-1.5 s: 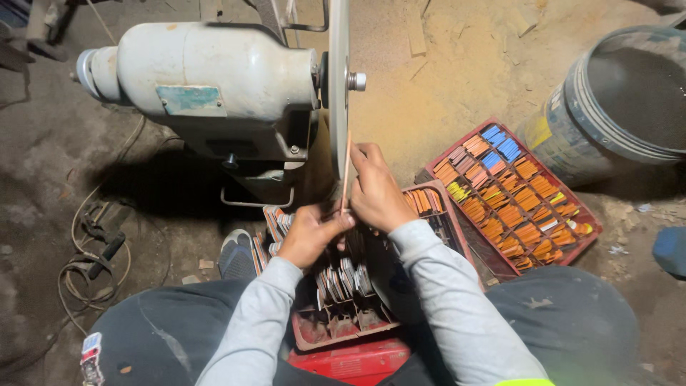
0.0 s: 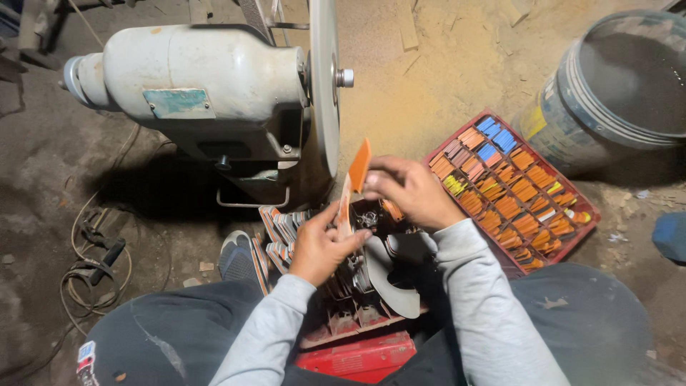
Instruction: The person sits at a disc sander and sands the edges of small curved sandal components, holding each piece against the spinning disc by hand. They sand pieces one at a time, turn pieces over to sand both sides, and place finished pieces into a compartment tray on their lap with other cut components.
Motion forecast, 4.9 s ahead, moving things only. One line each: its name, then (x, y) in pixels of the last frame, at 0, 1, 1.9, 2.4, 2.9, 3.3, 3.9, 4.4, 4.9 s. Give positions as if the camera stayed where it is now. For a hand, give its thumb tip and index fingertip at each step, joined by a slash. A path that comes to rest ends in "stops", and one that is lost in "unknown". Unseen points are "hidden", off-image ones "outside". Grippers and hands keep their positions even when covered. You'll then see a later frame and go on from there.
orange curved sandal piece: (353, 182) (342, 209) (338, 174) (339, 213) (338, 157) (335, 196) (346, 175) (335, 211) (340, 186)
left hand: (369, 235)/(348, 196) (359, 258)/(339, 233) (349, 220)/(347, 202) (349, 262)/(322, 220) (350, 202)/(347, 183) (343, 250)/(341, 225) (359, 223)/(347, 201) (351, 261)/(332, 227) (355, 235)/(357, 211)
right hand: (371, 182)/(363, 167) (368, 210)/(345, 198) (358, 182)/(339, 162) (363, 205)/(351, 202) (357, 164)/(338, 147) (355, 205)/(338, 192) (366, 176)/(350, 163) (358, 211)/(340, 201) (353, 183)/(339, 163)

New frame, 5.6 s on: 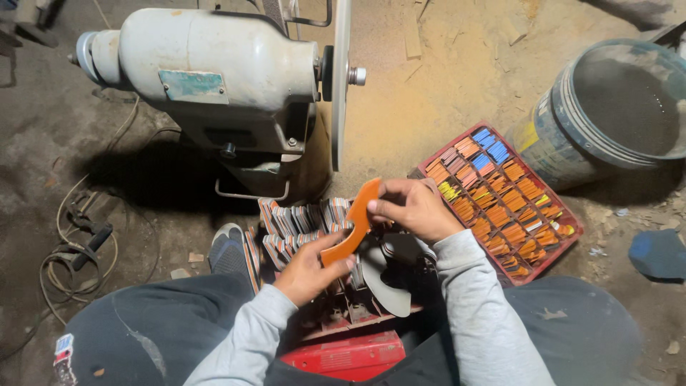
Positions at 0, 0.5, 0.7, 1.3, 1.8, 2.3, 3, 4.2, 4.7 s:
orange curved sandal piece: (358, 220) (351, 161) (342, 153) (333, 227) (344, 154) (338, 187) (346, 164) (349, 161) (338, 185)
left hand: (352, 264)/(348, 228) (350, 210)/(349, 189) (344, 201)/(346, 185) (323, 268)/(320, 238) (347, 203)/(351, 187) (338, 240)/(346, 220) (346, 214)/(348, 196) (349, 213)/(346, 190) (336, 236)/(343, 220)
right hand: (371, 203)/(369, 203) (368, 164)/(354, 146) (363, 166)/(347, 140) (363, 223)/(342, 211) (364, 165)/(348, 139) (354, 202)/(343, 173) (366, 179)/(350, 153) (366, 172)/(349, 145) (352, 202)/(342, 167)

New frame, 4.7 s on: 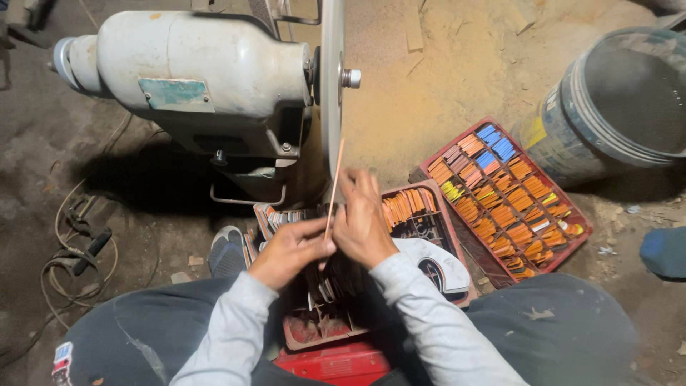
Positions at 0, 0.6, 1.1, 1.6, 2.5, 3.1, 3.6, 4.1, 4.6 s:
orange curved sandal piece: (334, 193) (348, 181) (338, 154) (355, 215) (338, 168) (339, 213) (337, 178) (337, 221) (338, 182)
left hand: (332, 248)/(340, 229) (350, 236)/(345, 209) (343, 196)/(348, 187) (374, 276)/(362, 252) (337, 195)/(343, 188) (342, 252)/(335, 229) (337, 209)/(345, 203) (340, 251)/(340, 232) (339, 216)/(344, 213)
right hand: (349, 211)/(338, 174) (367, 196)/(348, 164) (354, 168)/(345, 126) (365, 241)/(359, 215) (363, 174)/(343, 147) (368, 212)/(351, 204) (359, 180)/(341, 159) (363, 215)/(347, 205) (359, 181)/(343, 165)

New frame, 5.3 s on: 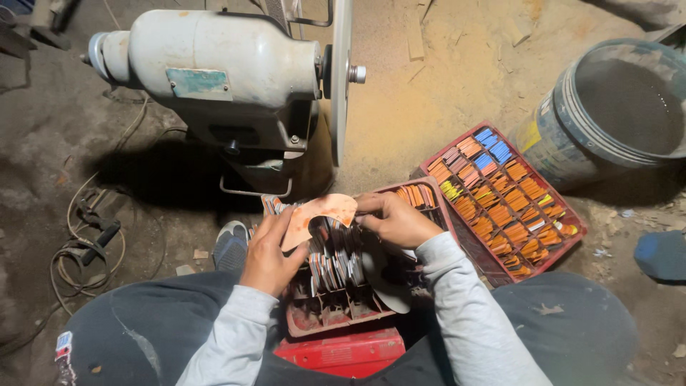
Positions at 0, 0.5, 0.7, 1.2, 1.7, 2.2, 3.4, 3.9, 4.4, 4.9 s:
orange curved sandal piece: (318, 209) (343, 196) (342, 159) (339, 172) (343, 180) (340, 185) (343, 124) (334, 178) (338, 233) (415, 231)
left hand: (304, 245)/(291, 209) (348, 234)/(337, 206) (346, 197)/(349, 195) (342, 223)/(337, 208) (345, 225)/(339, 207) (330, 236)/(322, 206) (348, 192)/(345, 178) (339, 242)/(340, 220) (306, 248)/(312, 221) (350, 265)/(347, 238)
right hand: (358, 223)/(345, 215) (376, 195)/(365, 189) (369, 170)/(351, 150) (365, 194)/(346, 184) (368, 183)/(354, 176) (373, 186)/(359, 185) (365, 160)/(349, 139) (357, 205)/(338, 184) (367, 234)/(348, 222) (415, 222)/(411, 215)

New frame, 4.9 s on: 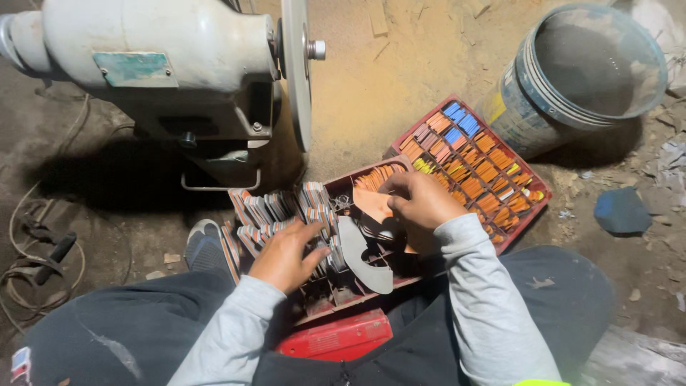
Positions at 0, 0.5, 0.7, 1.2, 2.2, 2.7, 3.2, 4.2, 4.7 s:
orange curved sandal piece: (390, 209) (390, 220) (418, 208) stops
gray curved sandal piece: (358, 261) (358, 261) (353, 249) (351, 241) (351, 219) (340, 177) (310, 134) (310, 145) (312, 179)
left hand: (328, 252)/(323, 224) (329, 252)/(323, 225) (327, 250)/(323, 223) (325, 248)/(320, 221) (350, 238)/(362, 238) (344, 229)/(340, 207) (324, 182)/(320, 175) (323, 194)/(322, 177) (325, 229)/(316, 199)
right hand: (391, 201)/(386, 194) (398, 209)/(398, 203) (374, 261)/(379, 253) (363, 269)/(363, 261) (376, 197)/(369, 195) (355, 165)/(349, 144) (328, 141)/(315, 113) (328, 147)/(313, 118) (331, 181)/(311, 161)

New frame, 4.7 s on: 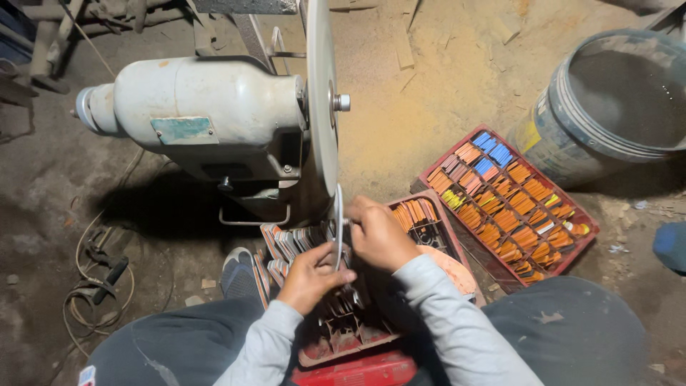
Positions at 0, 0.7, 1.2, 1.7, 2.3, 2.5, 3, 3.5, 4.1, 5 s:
gray curved sandal piece: (339, 223) (339, 216) (337, 212) (337, 199) (336, 214) (342, 235) (337, 179) (335, 207) (343, 212) (326, 254)
left hand: (352, 273)/(343, 240) (351, 267)/(346, 234) (351, 264)/(352, 236) (354, 243)/(353, 230) (352, 266)/(351, 252) (339, 277)/(328, 246) (347, 220)/(346, 215) (342, 257)/(348, 241) (351, 254)/(347, 235) (311, 296)/(301, 266)
right hand: (357, 226)/(338, 206) (357, 213)/(340, 193) (351, 211)/(334, 178) (355, 204)/(340, 176) (353, 217)/(337, 195) (368, 228)/(345, 220) (353, 189)/(339, 152) (349, 218)/(335, 181) (360, 209)/(347, 189) (354, 274)/(335, 233)

